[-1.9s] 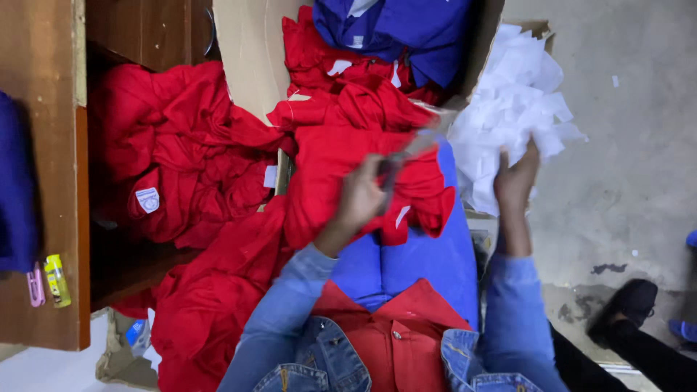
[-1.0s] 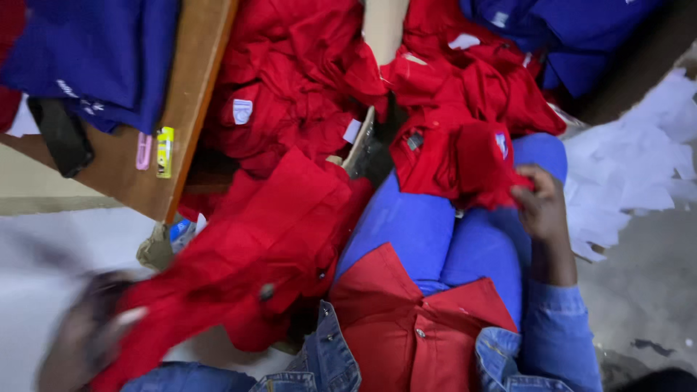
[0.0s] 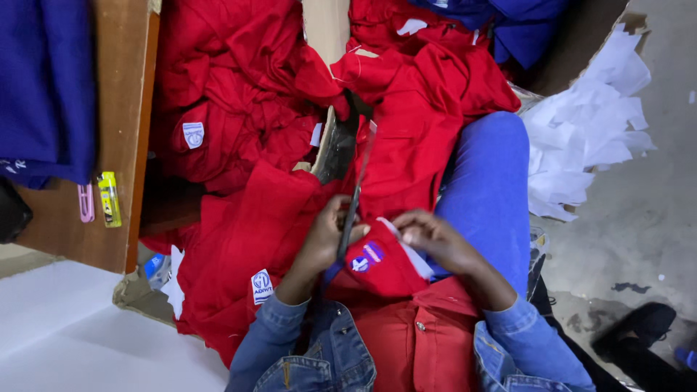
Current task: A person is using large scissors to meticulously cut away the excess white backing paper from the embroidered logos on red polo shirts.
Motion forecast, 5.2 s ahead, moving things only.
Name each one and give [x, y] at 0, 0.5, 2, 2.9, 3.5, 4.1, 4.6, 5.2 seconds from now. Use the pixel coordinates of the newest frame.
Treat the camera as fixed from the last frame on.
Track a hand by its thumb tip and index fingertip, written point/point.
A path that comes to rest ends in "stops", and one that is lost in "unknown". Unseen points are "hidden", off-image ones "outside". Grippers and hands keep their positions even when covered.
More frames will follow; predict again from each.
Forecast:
large black-handled scissors: [355, 201] [396, 182] [415, 188] [404, 186] [430, 186] [437, 273] [393, 264] [413, 250]
red polo shirt: [408, 147] [433, 132] [425, 131] [422, 118] [424, 127] [429, 126] [417, 113] [411, 120]
white backing paper piece: [408, 248] hidden [447, 262] [455, 216] [506, 205] [511, 193] [487, 158] [462, 197]
left hand: [369, 232]/[357, 204] [402, 207]/[403, 188] [424, 235]/[419, 199] [437, 225]/[409, 186] [444, 220]/[434, 191] [419, 297]/[425, 276] [380, 305]/[389, 280] [413, 289]/[405, 250]
right hand: [404, 236]/[396, 219] [524, 215]/[518, 206] [461, 232]/[461, 227] [455, 242]/[478, 220] [495, 221]/[499, 226] [511, 203]/[528, 201] [453, 199]/[482, 186] [447, 227]/[450, 215]

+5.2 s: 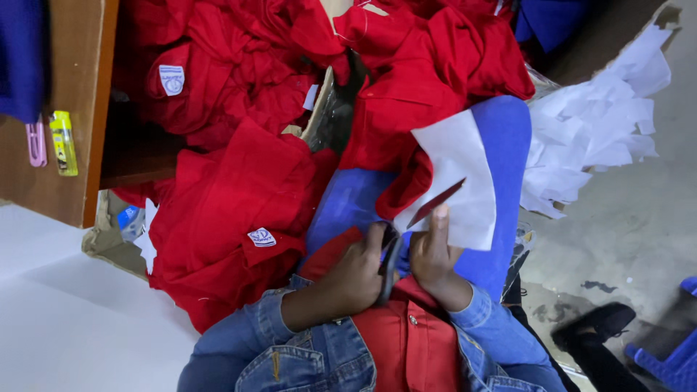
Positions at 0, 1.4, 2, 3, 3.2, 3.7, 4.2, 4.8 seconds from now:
large black-handled scissors: [399, 232] [378, 236] [390, 242] [411, 232] [418, 212] [395, 109] [408, 131] [432, 167]
red polo shirt: [414, 87] [422, 91] [440, 82] [423, 89] [424, 85] [451, 86] [443, 78] [434, 92]
white backing paper piece: [457, 180] [452, 218] [502, 191] [456, 222] [453, 211] [635, 140] hidden hidden
white backing paper piece: hidden hidden hidden hidden hidden [479, 85] [457, 76] [516, 200]
left hand: [393, 271]/[390, 230] [345, 232]/[358, 210] [367, 281]/[381, 254] [397, 272]/[399, 246] [404, 257]/[402, 238] [404, 157]/[400, 128] [410, 173]/[409, 148] [441, 206]/[439, 179]
right hand: [438, 210]/[442, 198] [454, 222]/[434, 207] [504, 215]/[521, 175] [446, 250]/[454, 231] [447, 246]/[461, 227] [608, 121]/[619, 135] [444, 88]/[456, 73] [484, 217]/[484, 214]

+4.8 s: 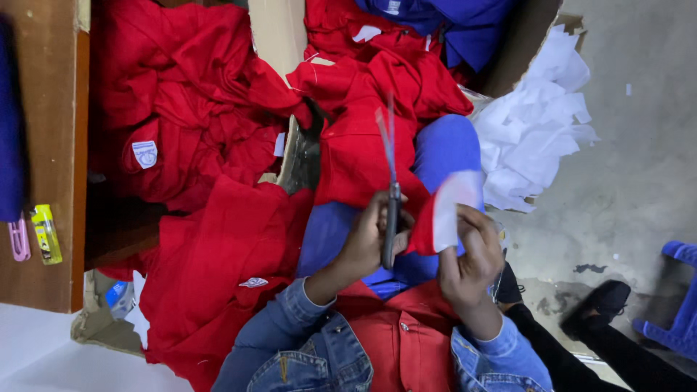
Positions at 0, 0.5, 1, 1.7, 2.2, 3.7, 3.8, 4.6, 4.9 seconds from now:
large black-handled scissors: [393, 191] [339, 191] [349, 214] [399, 251] [398, 249] [359, 258] [359, 258] [365, 249] [354, 254]
red polo shirt: [370, 131] [367, 142] [382, 140] [374, 143] [370, 140] [367, 133] stops
white backing paper piece: [455, 207] [442, 214] [494, 195] [469, 204] [456, 222] [433, 202] [422, 211] [414, 229] [425, 226]
left hand: [408, 224]/[403, 199] [384, 231]/[371, 206] [372, 245]/[357, 222] [392, 292]/[395, 258] [397, 286]/[391, 250] [340, 297]/[349, 256] [345, 294]/[349, 253] [351, 280]/[349, 272] [325, 278]/[336, 252]
right hand: [444, 226]/[444, 224] [462, 227]/[445, 228] [468, 203]/[480, 194] [444, 221]/[435, 217] [429, 237]/[437, 225] [434, 207]/[436, 194] [424, 214]/[433, 220] [417, 230]/[424, 230] [430, 218]/[419, 211]

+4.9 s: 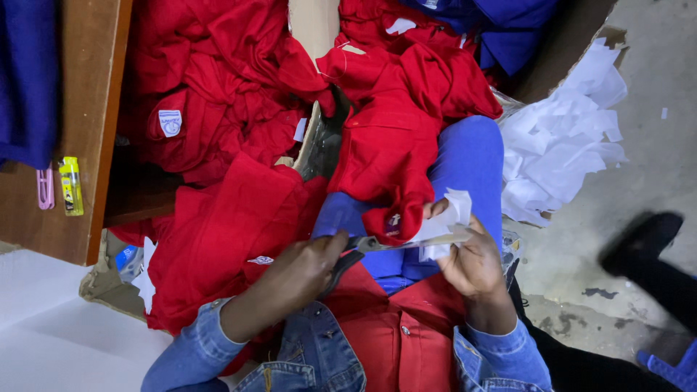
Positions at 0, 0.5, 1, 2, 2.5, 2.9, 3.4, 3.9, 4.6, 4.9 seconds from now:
large black-handled scissors: [365, 245] [355, 250] [337, 253] [341, 247] [338, 248] [343, 189] [416, 128] [261, 216] [230, 272] [198, 303]
red polo shirt: [397, 120] [399, 120] [401, 118] [392, 116] [387, 114] [405, 121] [393, 119] [333, 194] [247, 263] [233, 267]
white backing paper piece: [444, 223] [479, 223] [443, 210] [409, 220] [407, 222] [431, 215] [522, 169] hidden hidden hidden
left hand: [334, 264]/[348, 240] [325, 272]/[334, 258] [318, 285]/[327, 265] [313, 289]/[322, 258] [321, 291]/[319, 270] [346, 223]/[336, 206] [394, 156]/[393, 127] [287, 275]/[278, 231] [221, 292]/[212, 270] [189, 333]/[189, 295]
right hand: [447, 218]/[437, 210] [444, 230]/[462, 225] [411, 215]/[432, 209] [372, 228]/[392, 221] [366, 232]/[385, 215] [402, 222]/[418, 214] [522, 169]/[521, 155] [345, 196]/[338, 185] [328, 222]/[322, 223] [328, 223]/[321, 222]

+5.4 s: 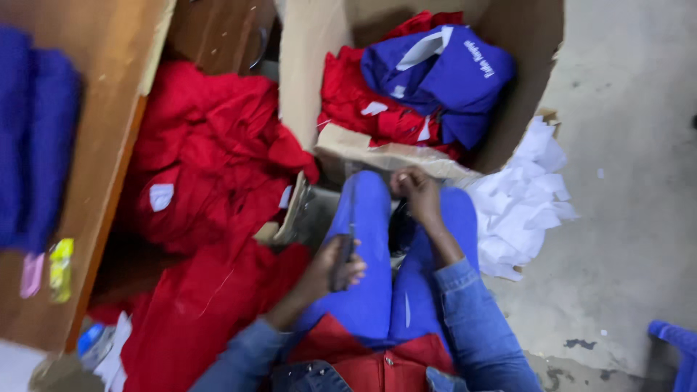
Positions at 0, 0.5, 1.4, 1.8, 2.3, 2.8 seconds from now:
large black-handled scissors: [350, 240] [358, 214] [88, 144] [91, 137] stops
blue embroidered shirt: [441, 78] [419, 62] [395, 229] [388, 235] [406, 245] [409, 240]
left hand: [361, 268]/[355, 245] [363, 230]/[363, 210] [106, 173]/[81, 167] [50, 243]/[59, 245] [23, 299]/[18, 297] [272, 315]/[271, 304]
right hand: [399, 175]/[396, 175] [439, 92]/[435, 75] [443, 316]/[430, 306] [436, 332]/[430, 325] [378, 281]/[377, 292] [396, 237]/[376, 249]

